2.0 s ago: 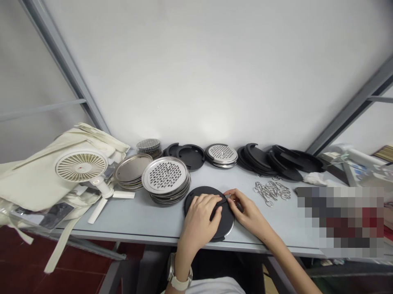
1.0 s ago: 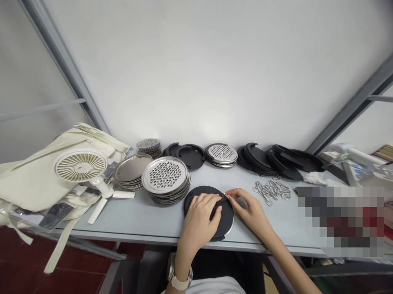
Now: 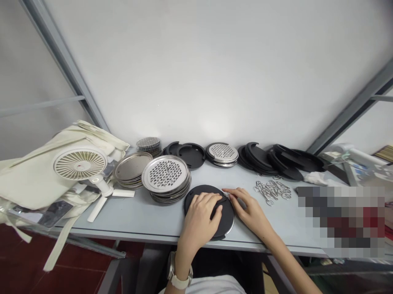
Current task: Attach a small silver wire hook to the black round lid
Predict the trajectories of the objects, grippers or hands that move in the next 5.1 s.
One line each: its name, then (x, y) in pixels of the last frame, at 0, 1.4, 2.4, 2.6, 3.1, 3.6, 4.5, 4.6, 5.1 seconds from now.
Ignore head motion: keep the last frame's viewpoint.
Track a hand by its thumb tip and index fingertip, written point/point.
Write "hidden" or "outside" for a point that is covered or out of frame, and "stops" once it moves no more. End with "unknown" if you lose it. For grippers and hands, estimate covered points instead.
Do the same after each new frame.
right hand: (231, 196)/(223, 191) (230, 198)/(224, 193) (229, 198)/(223, 192) (229, 198)/(223, 192) (230, 197)/(225, 189) (231, 195)/(230, 196) (229, 198)/(222, 191) stops

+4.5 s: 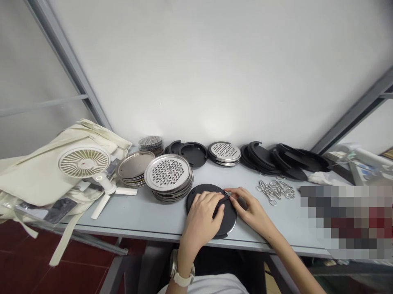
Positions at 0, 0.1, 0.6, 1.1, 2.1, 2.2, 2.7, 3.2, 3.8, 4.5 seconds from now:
right hand: (231, 197)/(224, 190) (232, 197)/(225, 191) (232, 196)/(225, 191) (231, 196)/(226, 192) (233, 194)/(233, 196) (233, 195)/(232, 195) (233, 194)/(231, 195) (232, 194)/(224, 191) stops

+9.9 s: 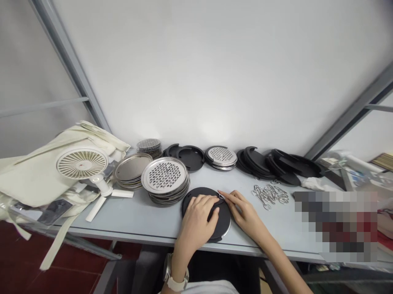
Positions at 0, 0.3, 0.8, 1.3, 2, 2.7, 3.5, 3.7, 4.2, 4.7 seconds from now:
small silver wire hook: (220, 196) (223, 197) (224, 197) (226, 198) (227, 199) (226, 199) (227, 199) (227, 199) (228, 197) (231, 196)
right hand: (229, 201)/(219, 192) (228, 200)/(219, 192) (228, 200)/(221, 194) (228, 200)/(222, 195) (227, 201)/(222, 196) (227, 201)/(223, 196) (227, 200)/(223, 198) (227, 202)/(223, 198) (231, 198)/(228, 190) (233, 196)/(232, 200)

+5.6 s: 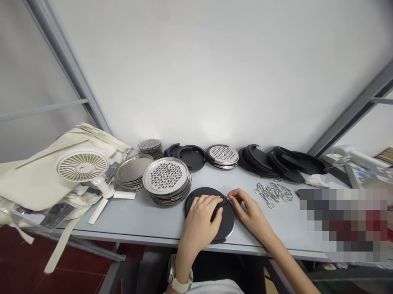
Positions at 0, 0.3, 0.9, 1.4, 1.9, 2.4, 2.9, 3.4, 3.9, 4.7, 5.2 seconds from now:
right hand: (232, 197)/(230, 200) (231, 197)/(227, 202) (230, 197)/(223, 195) (229, 198)/(221, 194) (229, 197)/(226, 199) (229, 198)/(228, 199) (233, 197)/(232, 199) (229, 197)/(230, 202) (229, 197)/(229, 201) (230, 199)/(228, 201) (229, 198)/(226, 198)

